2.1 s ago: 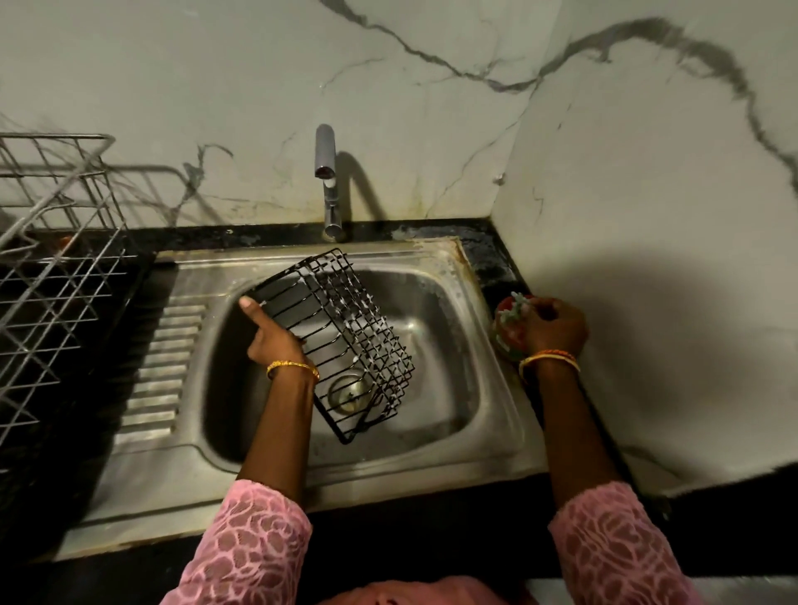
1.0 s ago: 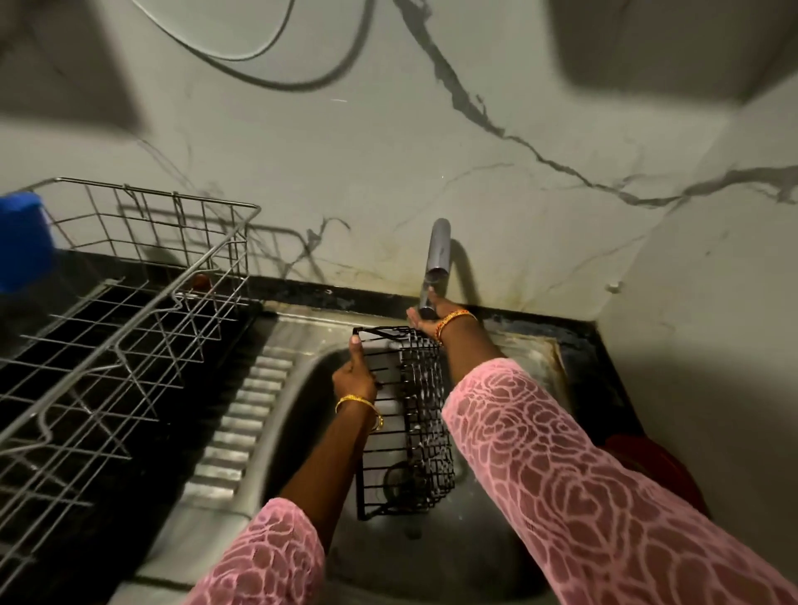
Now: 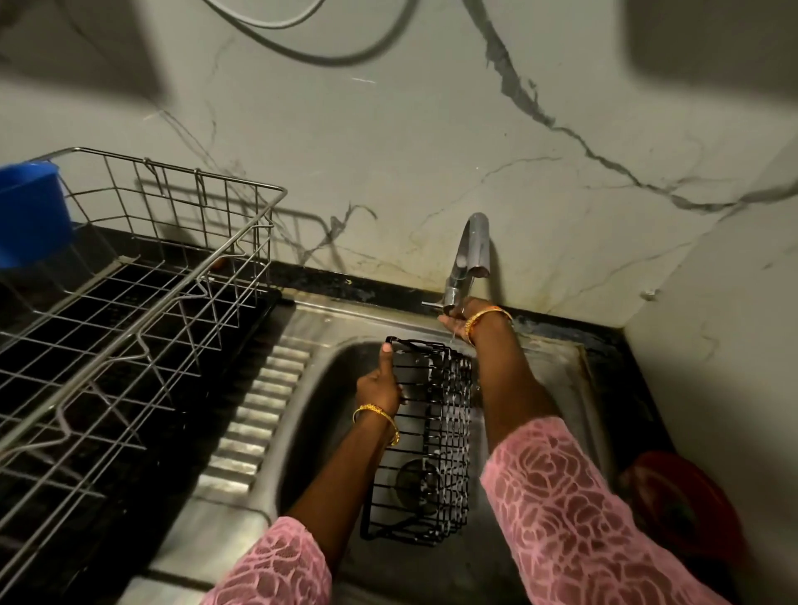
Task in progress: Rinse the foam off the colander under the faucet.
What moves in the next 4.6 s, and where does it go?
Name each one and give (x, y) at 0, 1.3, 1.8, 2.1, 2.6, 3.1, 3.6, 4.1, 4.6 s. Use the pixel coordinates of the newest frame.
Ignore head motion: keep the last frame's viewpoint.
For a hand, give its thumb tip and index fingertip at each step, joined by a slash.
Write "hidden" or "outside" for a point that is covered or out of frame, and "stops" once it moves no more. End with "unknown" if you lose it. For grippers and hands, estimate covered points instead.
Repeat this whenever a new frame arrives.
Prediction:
black wire basket colander: (423, 439) (479, 419) (477, 413) (457, 406) (440, 395) (423, 395) (432, 396) (428, 399) (430, 391)
left hand: (388, 344)/(400, 388) (442, 311)/(443, 352) (439, 295)/(464, 323) (412, 291)/(437, 318) (402, 312)/(406, 315) (378, 312)/(382, 320) (389, 321)/(392, 329) (396, 324)/(402, 331) (387, 320)/(397, 331)
right hand: (459, 315)/(453, 307) (550, 352)/(534, 374) unknown

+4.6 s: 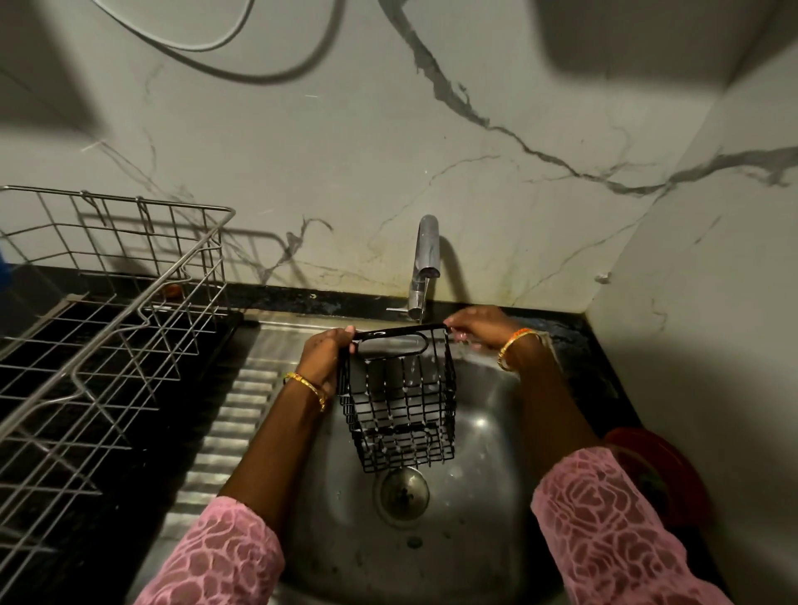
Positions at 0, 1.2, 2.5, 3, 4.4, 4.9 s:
black wire basket colander: (400, 397) (380, 396) (417, 381) (447, 397) (445, 387) (455, 386)
left hand: (351, 331)/(360, 341) (322, 328)/(323, 335) (368, 310)/(374, 313) (392, 302)/(420, 312) (390, 345)/(408, 337) (437, 324)/(453, 329)
right hand: (447, 322)/(442, 330) (435, 337)/(420, 325) (445, 306)/(445, 312) (500, 328)/(507, 341) (523, 353)/(528, 360) (532, 350)/(530, 357)

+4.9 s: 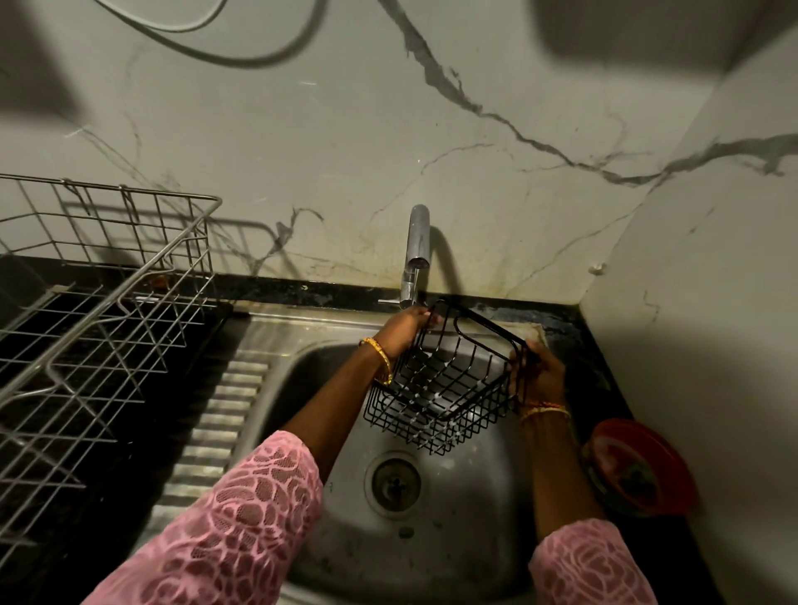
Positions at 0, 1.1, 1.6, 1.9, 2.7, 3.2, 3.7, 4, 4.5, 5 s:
black wire basket colander: (445, 378) (449, 368) (413, 402) (399, 401) (435, 414) (434, 402) (427, 389) (408, 389) (407, 380) (403, 375)
left hand: (427, 315)/(443, 320) (386, 334)/(398, 341) (381, 324)/(387, 350) (364, 325)/(363, 344) (382, 333)/(381, 338) (379, 325)/(379, 328) (377, 314)/(380, 313) (350, 321)/(356, 316) (360, 333)/(366, 322) (349, 319)/(362, 329)
right hand: (523, 341)/(521, 348) (529, 334)/(525, 341) (418, 305)/(423, 311) (393, 308)/(390, 310) (448, 332)/(453, 337) (440, 343)/(452, 329) (442, 334)/(453, 319) (423, 326)/(432, 315) (431, 322)/(427, 318) (435, 320)/(420, 314)

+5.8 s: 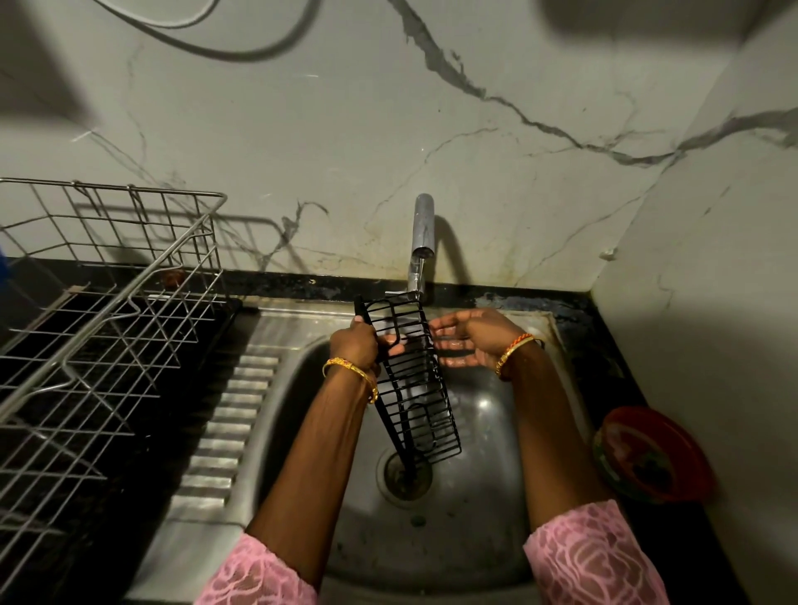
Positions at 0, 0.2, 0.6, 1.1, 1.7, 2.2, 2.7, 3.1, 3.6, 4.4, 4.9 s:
black wire basket colander: (410, 378) (406, 380) (405, 389) (403, 382) (413, 372) (382, 377) (374, 379) (363, 378) (381, 377) (393, 382) (423, 371)
left hand: (363, 328)/(368, 325) (357, 326)/(363, 326) (358, 334)/(364, 334) (349, 332)/(362, 330) (327, 352)/(326, 344) (292, 359)/(289, 352) (281, 362)/(276, 357) (262, 366)/(257, 364) (283, 377)/(275, 376) (291, 383)/(321, 409) (317, 343)/(343, 371)
right hand: (452, 336)/(430, 329) (442, 334)/(425, 331) (453, 356)/(428, 341) (470, 349)/(450, 340) (491, 370)/(480, 374) (466, 368)/(455, 370) (454, 363)/(444, 364) (440, 357)/(427, 360) (448, 328)/(444, 343) (468, 332)/(451, 336) (491, 316)/(483, 319)

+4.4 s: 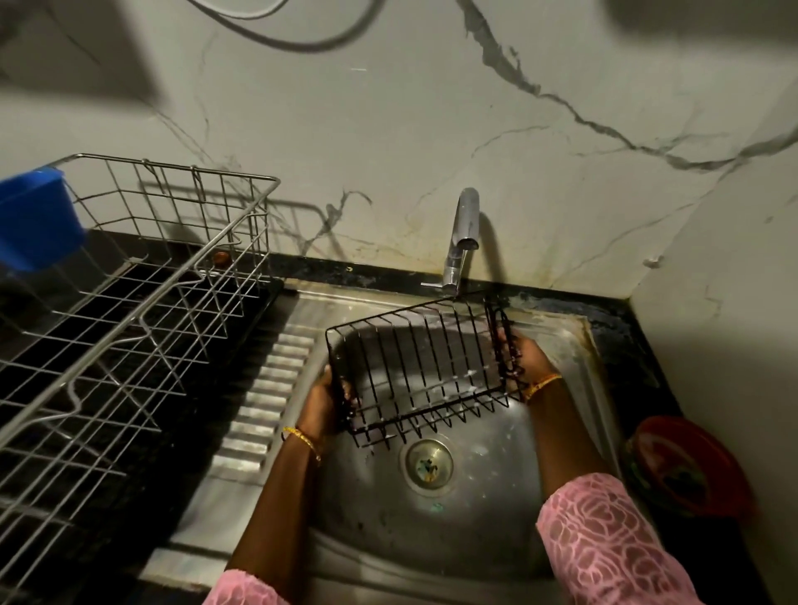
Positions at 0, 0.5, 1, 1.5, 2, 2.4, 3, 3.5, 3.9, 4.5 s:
black wire basket colander: (424, 371) (454, 362) (444, 377) (442, 370) (427, 364) (442, 369) (445, 371) (449, 384) (461, 389) (452, 397)
left hand: (327, 363)/(355, 389) (354, 326)/(377, 355) (390, 321)/(407, 347) (395, 304)/(403, 319) (361, 326)/(371, 340) (377, 310)/(398, 324) (372, 289)/(400, 320) (412, 304)/(433, 312) (424, 308)/(445, 313) (413, 314)/(434, 325)
right hand: (502, 329)/(485, 331) (527, 314)/(517, 317) (446, 300)/(433, 290) (495, 283)/(485, 281) (485, 327)/(468, 329) (490, 307)/(478, 321) (487, 297)/(483, 301) (476, 301)/(474, 305) (483, 304)/(480, 311) (475, 315)/(472, 323)

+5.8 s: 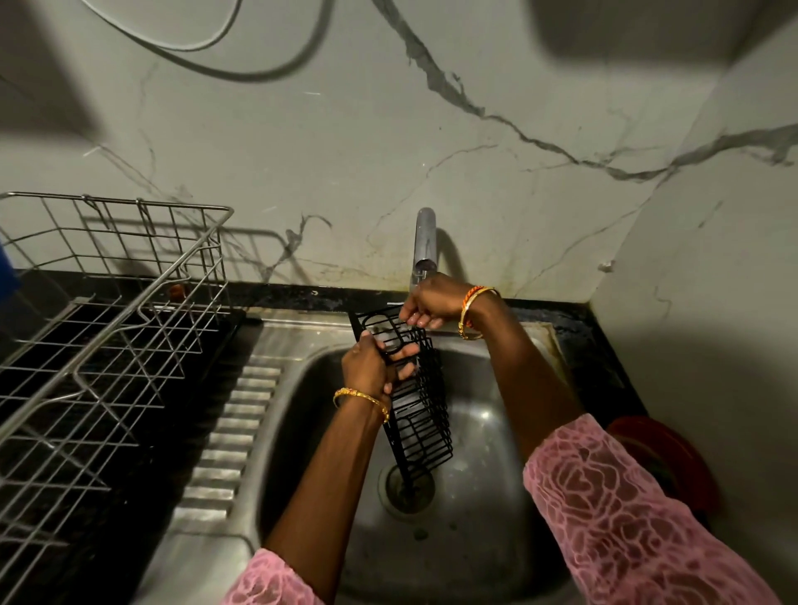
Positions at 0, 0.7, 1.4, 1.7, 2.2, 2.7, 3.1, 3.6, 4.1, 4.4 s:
black wire basket colander: (408, 393) (415, 391) (406, 398) (404, 394) (406, 387) (412, 383) (406, 379) (397, 372) stops
left hand: (365, 332)/(381, 345) (364, 337)/(377, 356) (349, 346)/(362, 367) (347, 342)/(360, 362) (336, 346)/(343, 359) (366, 333)/(380, 344) (388, 331)/(396, 338) (377, 325)/(389, 334) (375, 327)/(385, 337) (378, 319)/(385, 328)
right hand: (411, 310)/(404, 322) (460, 408)/(440, 383) (454, 420)/(428, 386) (455, 410)/(429, 380) (478, 399)/(469, 410) (446, 387)/(431, 416) (449, 387)/(427, 413) (441, 384)/(425, 403) (440, 386)/(429, 404) (443, 381)/(431, 395)

